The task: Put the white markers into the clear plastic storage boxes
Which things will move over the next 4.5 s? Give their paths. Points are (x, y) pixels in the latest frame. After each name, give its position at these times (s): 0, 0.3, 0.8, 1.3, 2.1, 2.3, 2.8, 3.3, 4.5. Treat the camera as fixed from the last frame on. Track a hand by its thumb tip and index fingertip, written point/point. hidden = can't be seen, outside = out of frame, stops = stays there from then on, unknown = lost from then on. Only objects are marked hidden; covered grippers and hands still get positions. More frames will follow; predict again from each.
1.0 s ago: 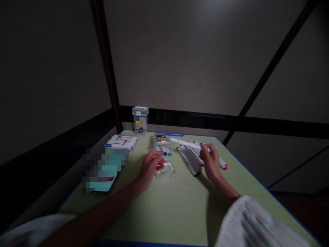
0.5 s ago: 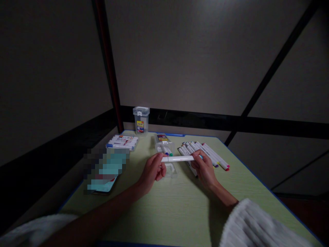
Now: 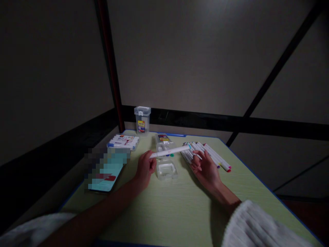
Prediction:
white marker with light blue ends: (170, 152) (175, 157) (177, 162) (176, 164) (177, 165) (177, 164) (177, 164) (179, 165) (177, 164)
left hand: (154, 151)/(153, 162) (159, 153)/(161, 158) (163, 156)/(168, 160) (164, 154)/(170, 163) (164, 154)/(169, 164) (163, 154)/(170, 164) (162, 155)/(168, 164) (166, 157)/(172, 163) (163, 154)/(169, 162)
right hand: (203, 149)/(196, 153) (198, 152)/(190, 159) (192, 156)/(188, 161) (189, 157)/(186, 164) (189, 158)/(187, 165) stops

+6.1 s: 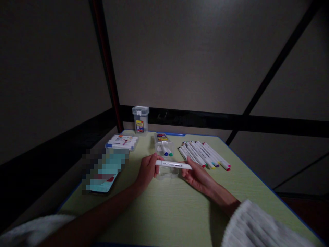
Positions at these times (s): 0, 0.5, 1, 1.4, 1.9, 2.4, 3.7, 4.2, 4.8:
left hand: (158, 153)/(163, 162) (158, 153)/(165, 162) (163, 156)/(168, 163) (174, 172)/(176, 167) (164, 158)/(160, 167) (160, 154)/(165, 164) (163, 155)/(168, 165) (161, 157)/(165, 163) (164, 156)/(173, 162)
right hand: (186, 157)/(181, 165) (185, 158)/(186, 169) (188, 156)/(189, 165) (189, 155)/(192, 166) (187, 156)/(189, 168) (186, 158)/(188, 167) (189, 157)/(183, 163) stops

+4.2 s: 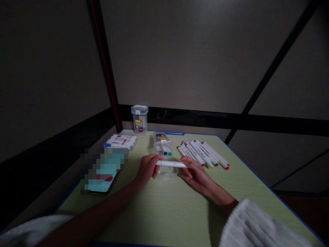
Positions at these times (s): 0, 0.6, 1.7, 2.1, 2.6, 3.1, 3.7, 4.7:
left hand: (160, 156)/(164, 162) (163, 155)/(172, 161) (163, 157)/(174, 161) (170, 164)/(177, 162) (169, 162)/(175, 161) (165, 158)/(169, 165) (169, 168)/(168, 166) (169, 165)/(166, 172)
right hand: (183, 161)/(182, 164) (186, 162)/(182, 162) (184, 169)/(181, 166) (185, 159)/(182, 165) (181, 163)/(181, 164) (176, 157)/(178, 167) (174, 166)/(178, 166) (174, 172)/(178, 170)

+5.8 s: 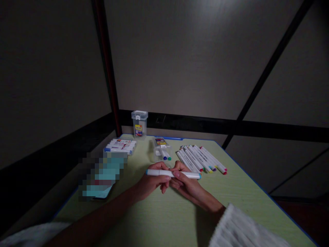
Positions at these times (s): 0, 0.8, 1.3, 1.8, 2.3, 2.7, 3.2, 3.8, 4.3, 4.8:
white marker with light blue ends: (173, 174) (172, 175) (169, 174) (170, 173) (169, 174) (169, 173) (171, 173) (171, 173) (170, 173) (167, 170)
left hand: (170, 177)/(166, 174) (166, 166)/(167, 172) (169, 170)/(167, 174) (166, 169)/(167, 170) (164, 166)/(164, 172) (161, 159)/(166, 171) (166, 166)/(163, 173) stops
right hand: (175, 173)/(177, 175) (171, 183)/(172, 183) (180, 162)/(171, 174) (175, 171)/(173, 171) (173, 176)/(175, 175) (171, 176)/(174, 174) (174, 175)/(176, 173) (175, 176)/(177, 173) (173, 174)/(174, 172) (179, 160)/(180, 168)

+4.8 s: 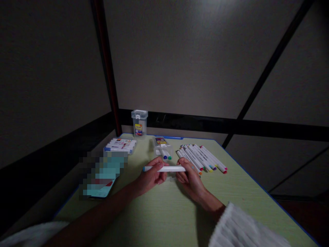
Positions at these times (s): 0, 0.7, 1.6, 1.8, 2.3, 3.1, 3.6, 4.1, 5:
white marker with light blue ends: (168, 169) (165, 166) (172, 165) (173, 165) (173, 166) (172, 167) (172, 167) (172, 166) (172, 162)
left hand: (165, 164)/(166, 168) (161, 164)/(165, 164) (161, 158)/(169, 164) (160, 157)/(169, 162) (161, 158)/(169, 162) (160, 158)/(167, 161) (160, 159)/(166, 161) (157, 157)/(164, 162) (158, 156)/(160, 160)
right hand: (180, 160)/(180, 167) (177, 166)/(178, 165) (182, 163)/(184, 162) (183, 163)/(185, 161) (184, 158)/(183, 162) (183, 161)/(182, 162) (183, 160)/(182, 161) (183, 159)/(182, 160) (185, 154)/(183, 159)

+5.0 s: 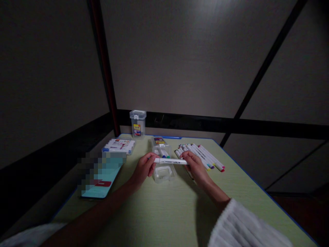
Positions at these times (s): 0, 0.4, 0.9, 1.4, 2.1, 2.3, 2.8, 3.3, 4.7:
white marker with light blue ends: (171, 161) (168, 160) (172, 160) (175, 157) (177, 156) (175, 155) (172, 155) (169, 160) (164, 163)
left hand: (157, 155)/(158, 160) (152, 152)/(153, 160) (156, 155)/(154, 165) (160, 160)/(160, 163) (156, 158)/(155, 158) (154, 158)/(154, 158) (155, 160)/(155, 159) (160, 163)/(159, 165) (159, 164)/(161, 162)
right hand: (183, 154)/(181, 159) (184, 153)/(181, 159) (192, 149)/(183, 153) (196, 147)/(188, 152) (196, 148)/(192, 152) (195, 148)/(190, 152) (189, 152)/(184, 153) (172, 164)/(171, 160) (168, 173)/(170, 174)

